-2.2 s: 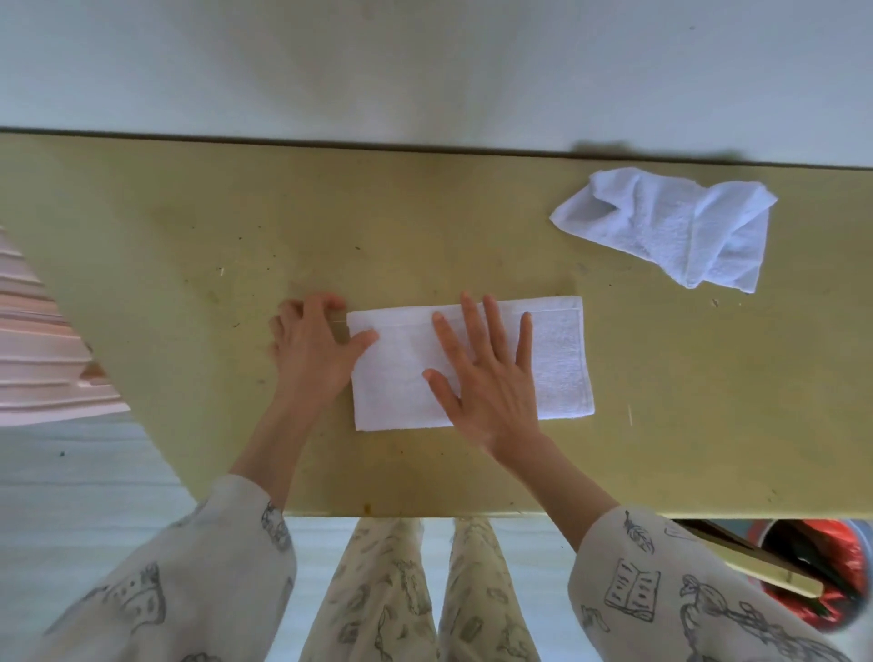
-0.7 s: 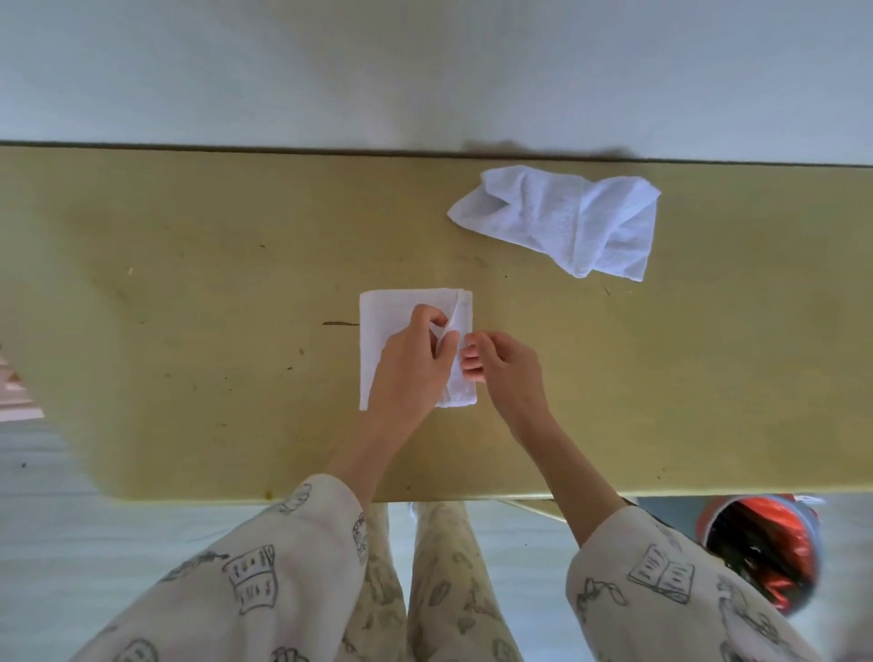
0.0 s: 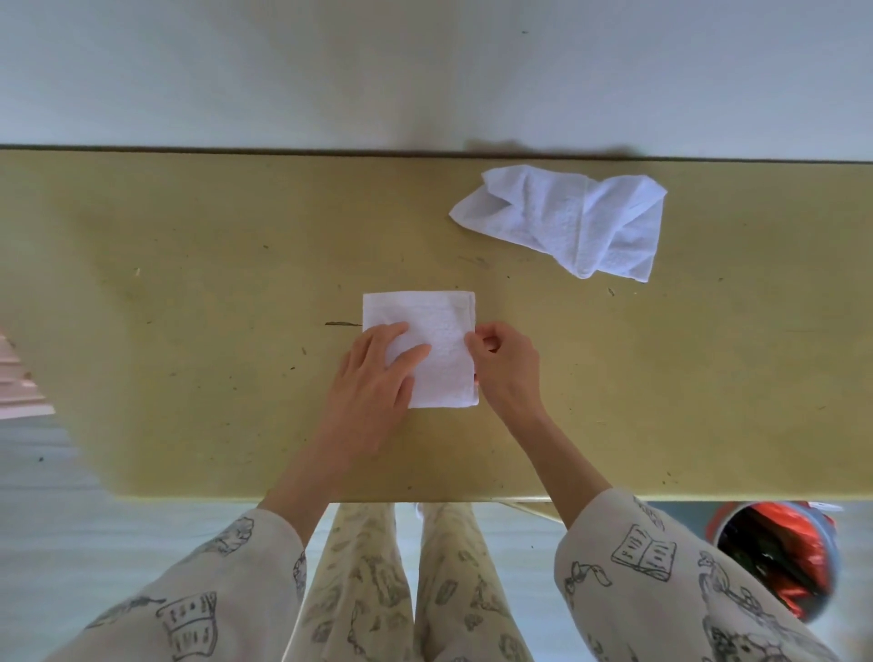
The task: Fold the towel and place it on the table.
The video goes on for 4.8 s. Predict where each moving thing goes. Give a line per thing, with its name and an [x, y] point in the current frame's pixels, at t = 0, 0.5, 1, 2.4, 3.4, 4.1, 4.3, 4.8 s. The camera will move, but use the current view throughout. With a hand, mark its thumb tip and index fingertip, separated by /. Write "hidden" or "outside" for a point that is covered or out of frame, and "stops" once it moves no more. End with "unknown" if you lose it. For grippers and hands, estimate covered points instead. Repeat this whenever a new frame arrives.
white towel: [420, 348] [420, 349] [423, 375] [413, 394] [324, 544] hidden hidden hidden
left hand: [404, 373]/[416, 350] [421, 407]/[428, 352] [402, 381]/[405, 363] [395, 396]/[400, 336] [169, 623]/[149, 574] unknown
right hand: [474, 332]/[468, 333] [472, 367]/[476, 365] [487, 361]/[481, 355] [431, 398]/[458, 361] [336, 473]/[346, 478] unknown

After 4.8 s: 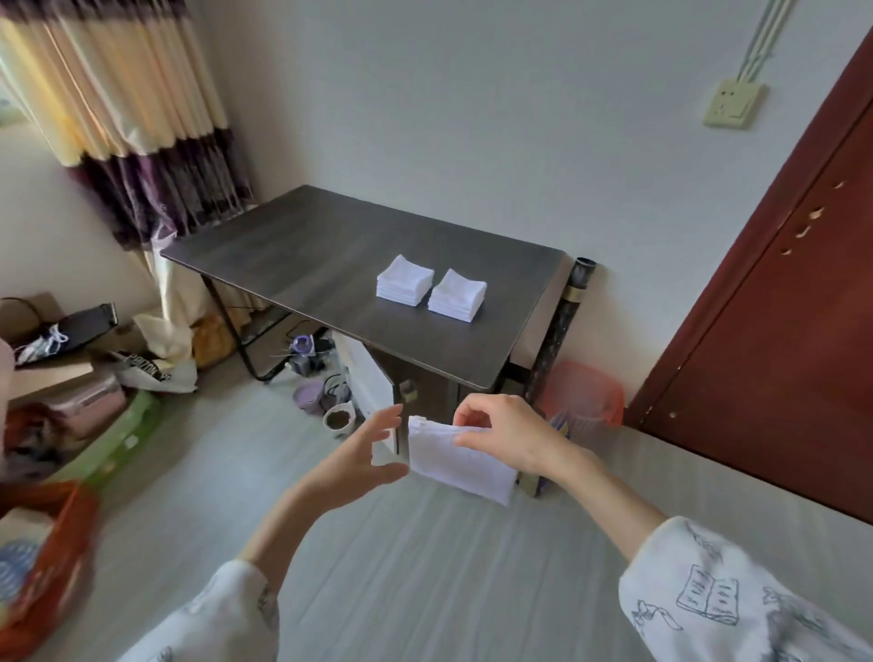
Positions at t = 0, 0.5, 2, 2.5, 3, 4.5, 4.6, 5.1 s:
white towel: [460, 460] [340, 292] [402, 262] [401, 259] [392, 241] hidden hidden hidden
left hand: [407, 467]/[405, 408] [345, 279]/[354, 297] [398, 254]/[396, 265] [397, 250]/[389, 261] [414, 242]/[421, 245] unknown
right hand: [455, 436]/[455, 433] [360, 290]/[362, 288] [428, 268]/[428, 277] [428, 263]/[430, 272] [443, 267]/[448, 276] unknown

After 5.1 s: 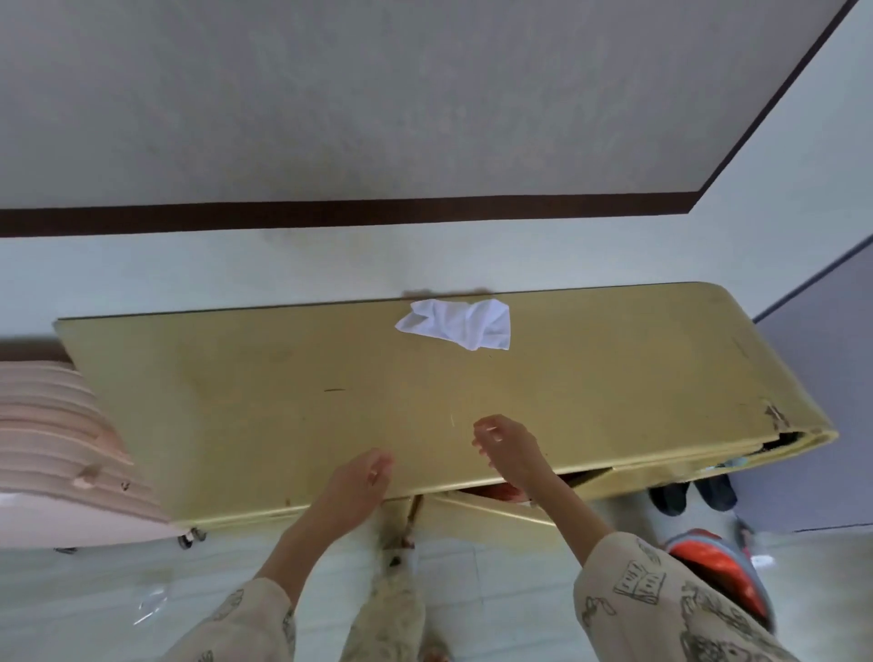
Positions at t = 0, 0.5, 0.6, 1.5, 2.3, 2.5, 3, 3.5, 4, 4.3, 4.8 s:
white towel: [460, 324] [460, 324] [455, 320] [448, 347] [298, 301] [292, 274] [336, 410] stops
left hand: [390, 463]/[394, 457] [389, 384]/[388, 351] [386, 395]/[386, 359] [422, 354]/[413, 358] [210, 275]/[224, 274] [206, 272]/[213, 274] [259, 435]/[270, 439] [277, 379]/[276, 383] [280, 380]/[277, 382] [279, 378]/[279, 379] [273, 380]/[277, 379]
right hand: [476, 432]/[470, 432] [457, 323]/[473, 319] [454, 317]/[472, 315] [481, 298]/[471, 300] [369, 241]/[360, 246] [362, 232]/[357, 246] [399, 408]/[400, 418] [401, 371]/[395, 369] stops

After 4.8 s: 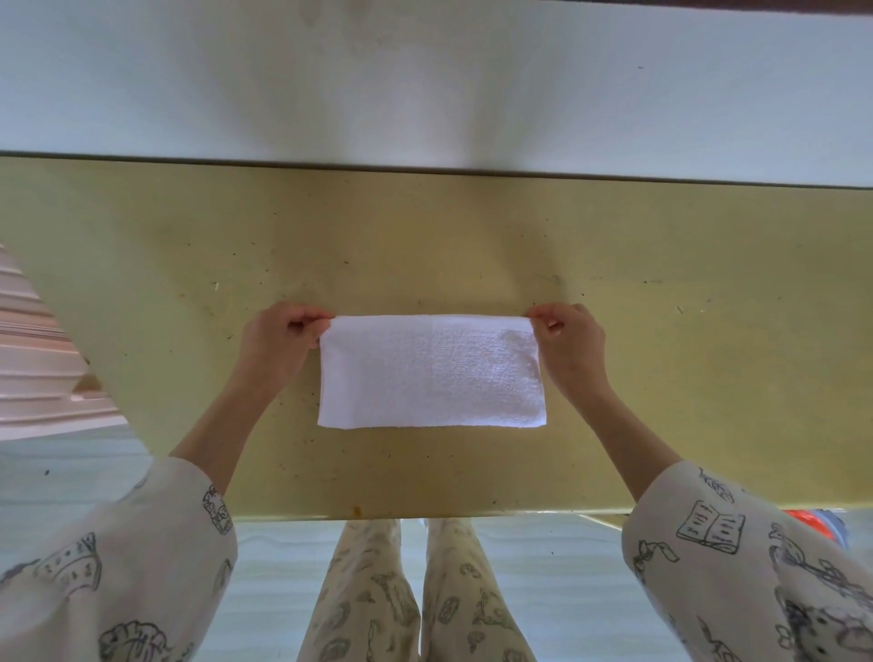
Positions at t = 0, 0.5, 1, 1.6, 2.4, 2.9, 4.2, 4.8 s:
white towel: [431, 371] [431, 371] [432, 370] [430, 371] [433, 372] [433, 371] [485, 373] [485, 371]
left hand: [325, 319]/[331, 312] [417, 306]/[417, 304] [386, 316]/[400, 300] [406, 373]/[399, 329] [353, 363]/[320, 358] [322, 321]/[335, 343] [458, 374]/[466, 355] [487, 412]/[489, 361]
right hand: [542, 316]/[527, 311] [471, 316]/[467, 318] [479, 310]/[472, 306] [433, 375]/[455, 320] [411, 383]/[423, 331] [407, 381]/[420, 335] [530, 358]/[522, 359] [541, 351]/[530, 350]

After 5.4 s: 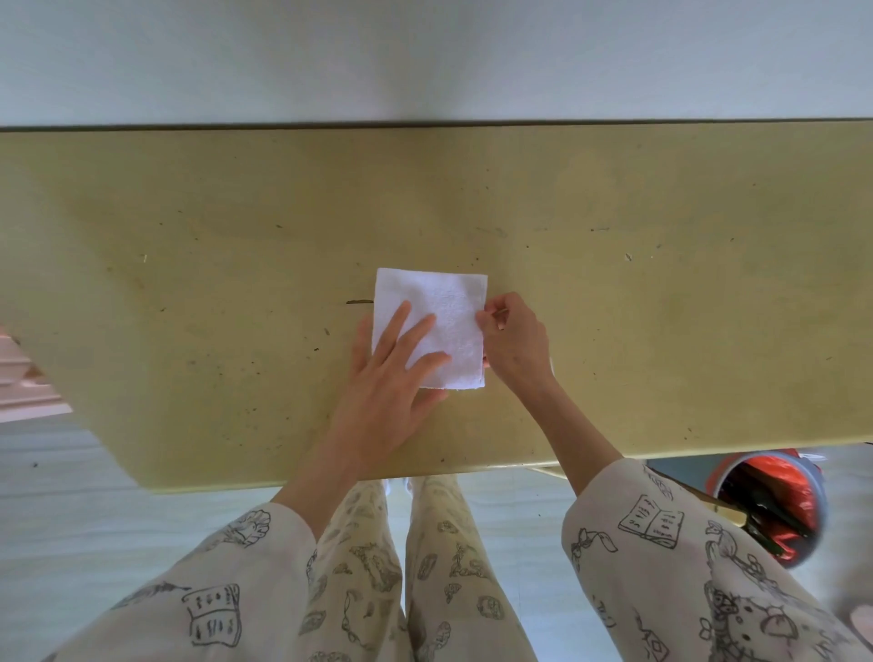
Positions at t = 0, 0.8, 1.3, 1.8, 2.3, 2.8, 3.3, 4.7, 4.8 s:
white towel: [430, 329] [431, 329] [431, 330] [432, 333] [425, 342] [380, 405] [302, 485] hidden hidden
left hand: [444, 386]/[441, 355] [443, 376]/[451, 375] [413, 329]/[405, 281] [414, 335]/[399, 281] [325, 374]/[324, 335] [233, 434]/[240, 394] [159, 657]/[157, 610] unknown
right hand: [485, 311]/[482, 310] [482, 311]/[483, 310] [452, 324]/[471, 284] [447, 327]/[469, 282] [437, 294]/[479, 287] [382, 352]/[414, 339] [251, 475]/[285, 461] unknown

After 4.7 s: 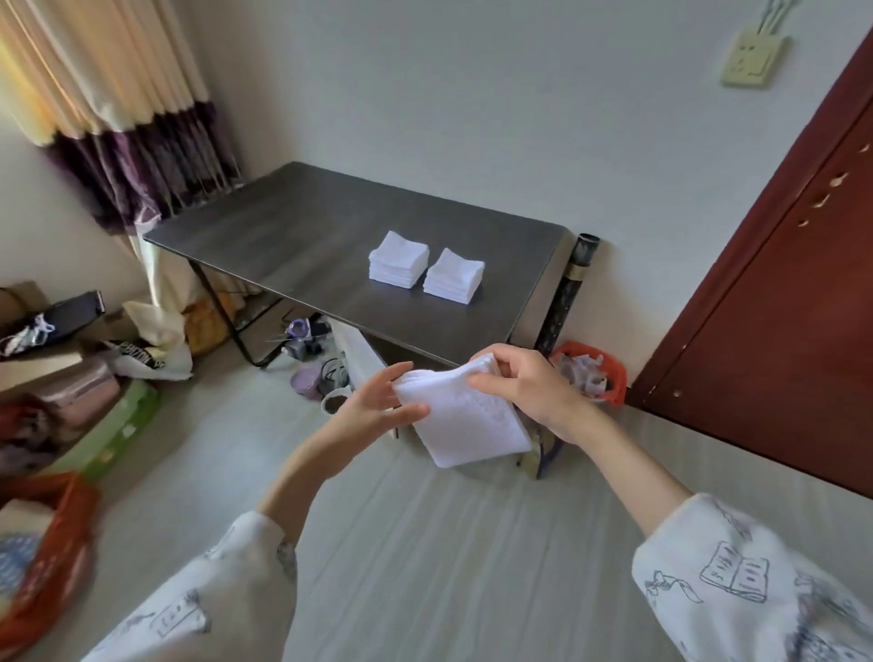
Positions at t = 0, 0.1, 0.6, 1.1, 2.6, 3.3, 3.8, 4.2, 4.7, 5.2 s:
white towel: [461, 412] [432, 368] [377, 267] [435, 251] [454, 265] [452, 276] stops
left hand: [432, 408]/[423, 368] [410, 357]/[415, 340] [359, 241]/[367, 251] [429, 223]/[429, 234] [449, 242]/[446, 242] [448, 263]/[449, 263] [446, 260]/[439, 248] [442, 260]/[443, 268] [438, 257]/[444, 268] [447, 247]/[445, 248]
right hand: [468, 378]/[464, 376] [441, 336]/[439, 333] [400, 244]/[400, 249] [459, 236]/[461, 241] [480, 253]/[488, 264] [459, 280]/[471, 276] [470, 262]/[488, 260] [480, 262]/[474, 277] [480, 259]/[472, 276] [481, 270]/[471, 280]

